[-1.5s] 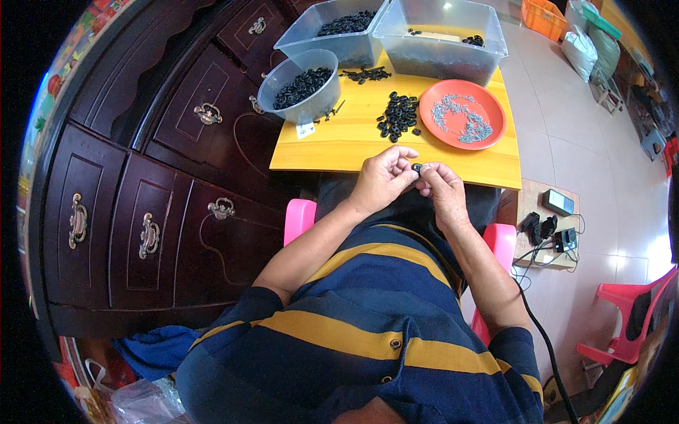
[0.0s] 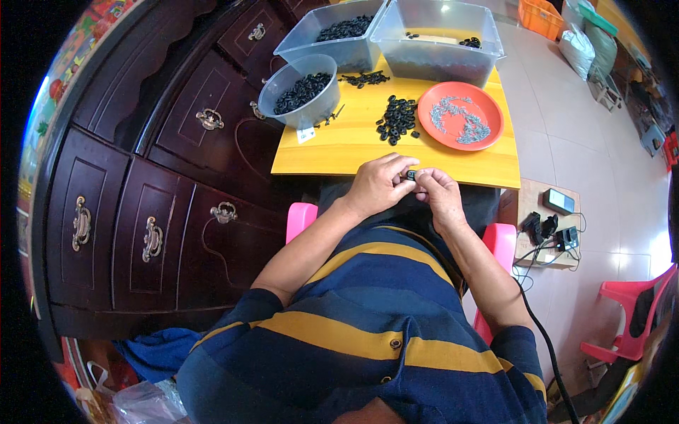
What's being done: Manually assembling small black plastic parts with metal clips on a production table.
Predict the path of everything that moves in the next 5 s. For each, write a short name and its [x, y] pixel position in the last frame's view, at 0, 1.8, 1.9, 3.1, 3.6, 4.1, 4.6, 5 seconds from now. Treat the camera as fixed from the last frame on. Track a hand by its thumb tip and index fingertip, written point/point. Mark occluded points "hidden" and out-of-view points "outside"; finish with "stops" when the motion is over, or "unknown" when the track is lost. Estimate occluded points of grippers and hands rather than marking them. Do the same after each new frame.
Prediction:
left hand: [413, 181]/[415, 168] [414, 143]/[413, 131] [415, 142]/[414, 131] [428, 166]/[433, 161] [455, 135]/[456, 133] [457, 133]/[457, 131] [450, 115]/[448, 112] [425, 143]/[429, 142]
right hand: [420, 174]/[417, 179] [400, 199]/[399, 202] [400, 199]/[399, 202] [438, 161]/[438, 160] [419, 169]/[416, 167] [417, 170]/[413, 170] [419, 168]/[416, 167] [429, 168]/[429, 160]

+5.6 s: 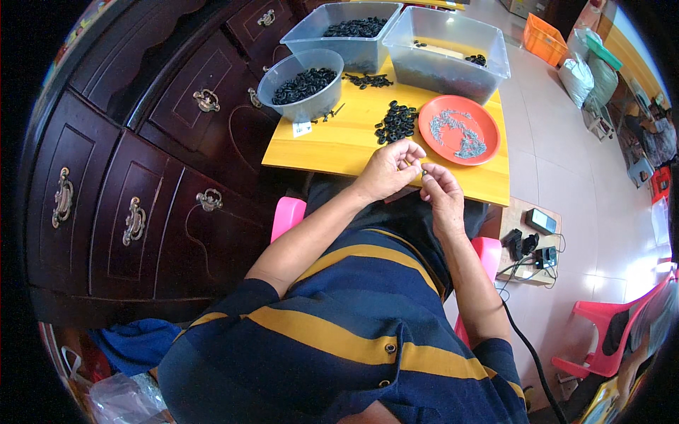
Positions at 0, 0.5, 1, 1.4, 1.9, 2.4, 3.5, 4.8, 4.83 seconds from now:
black oval plastic shell: hidden hidden hidden hidden hidden hidden [388, 157] [407, 171] [407, 171]

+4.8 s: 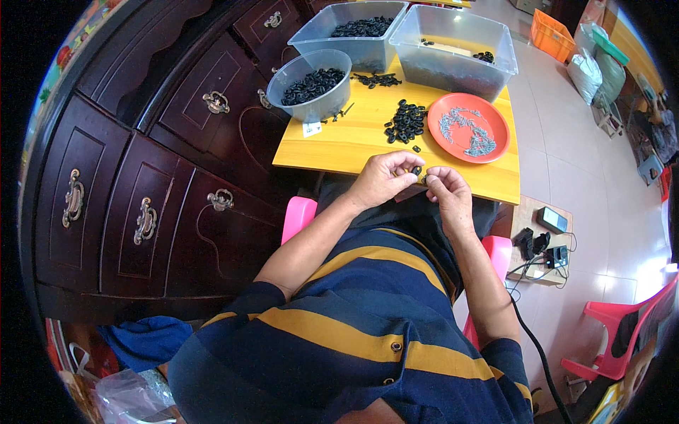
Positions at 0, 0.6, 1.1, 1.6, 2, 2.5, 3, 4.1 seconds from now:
small black plastic insert: [425, 180] [426, 181] [427, 181] [428, 181] [427, 181] [440, 172] [452, 170] [421, 185]
left hand: [415, 177]/[421, 165] [415, 178]/[420, 166] [417, 179]/[422, 166] [417, 179]/[422, 167] [416, 177]/[422, 167] [429, 182]/[429, 173] [451, 205]/[453, 202] [409, 184]/[414, 170]
right hand: [430, 177]/[429, 172] [429, 177]/[429, 173] [430, 177]/[429, 175] [430, 177]/[430, 175] [431, 177]/[431, 174] [446, 170]/[446, 166] [457, 170]/[458, 164] [425, 182]/[425, 176]

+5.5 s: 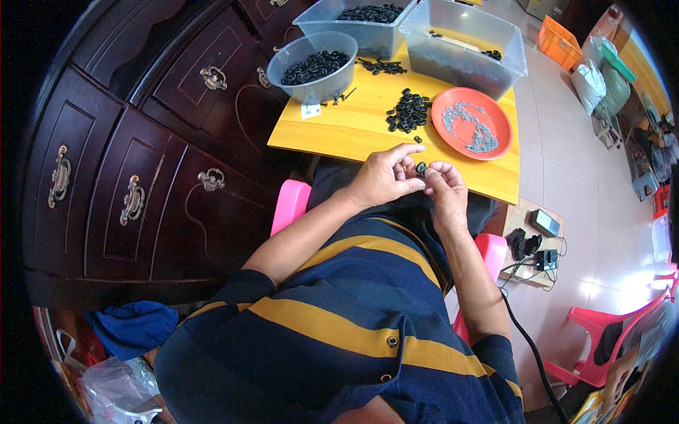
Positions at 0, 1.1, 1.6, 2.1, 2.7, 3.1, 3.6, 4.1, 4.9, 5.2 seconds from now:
left hand: [421, 187]/[424, 152] [423, 176]/[424, 157] [425, 178]/[426, 158] [424, 178]/[426, 161] [422, 179]/[427, 162] [424, 179]/[427, 162] [423, 179]/[426, 166] stops

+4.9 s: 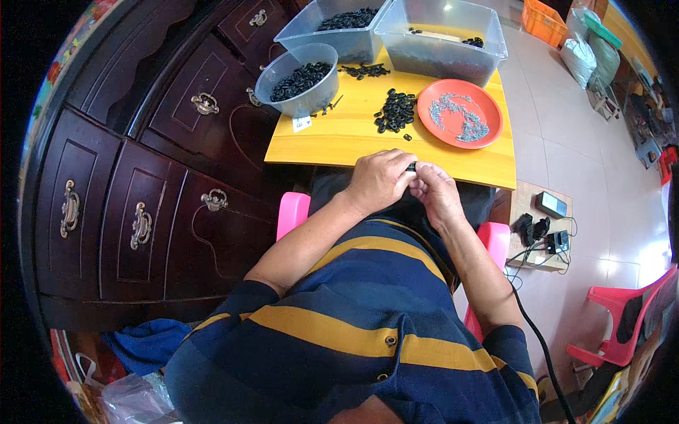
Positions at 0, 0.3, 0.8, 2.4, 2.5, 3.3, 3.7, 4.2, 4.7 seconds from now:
left hand: [412, 173]/[412, 161] [412, 175]/[412, 164] [410, 172]/[412, 161] [409, 141]/[404, 138] [409, 142]/[404, 139] [428, 127]/[441, 121] [427, 140]/[437, 131] [433, 144]/[441, 130] [437, 146]/[445, 135]

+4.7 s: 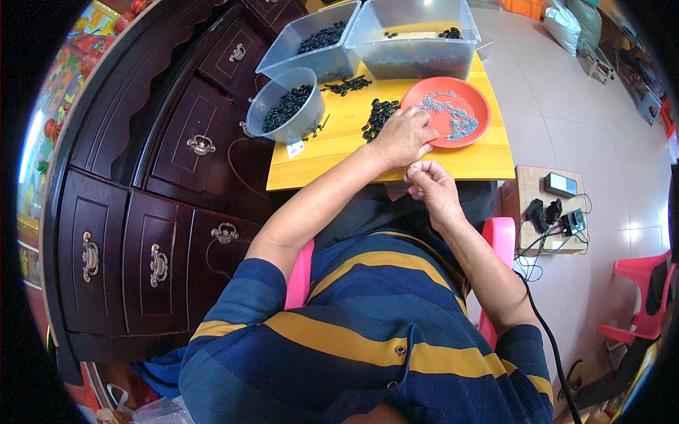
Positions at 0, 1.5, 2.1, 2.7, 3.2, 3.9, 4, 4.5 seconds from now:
small black plastic insert: hidden [422, 162] [414, 170] hidden hidden [416, 182] stops
tiny metal clip: hidden [430, 145] [411, 165] [410, 170] [408, 178] stops
left hand: [428, 148]/[434, 135] [428, 149]/[427, 148] [404, 165]/[401, 163] [405, 171]/[402, 171] [404, 176]/[406, 179] [402, 180]/[405, 181] stops
right hand: [411, 169]/[411, 170] [429, 162]/[428, 162] [416, 170]/[414, 166] [416, 167]/[416, 169] [445, 135]/[445, 131] [422, 181]/[420, 172] stops

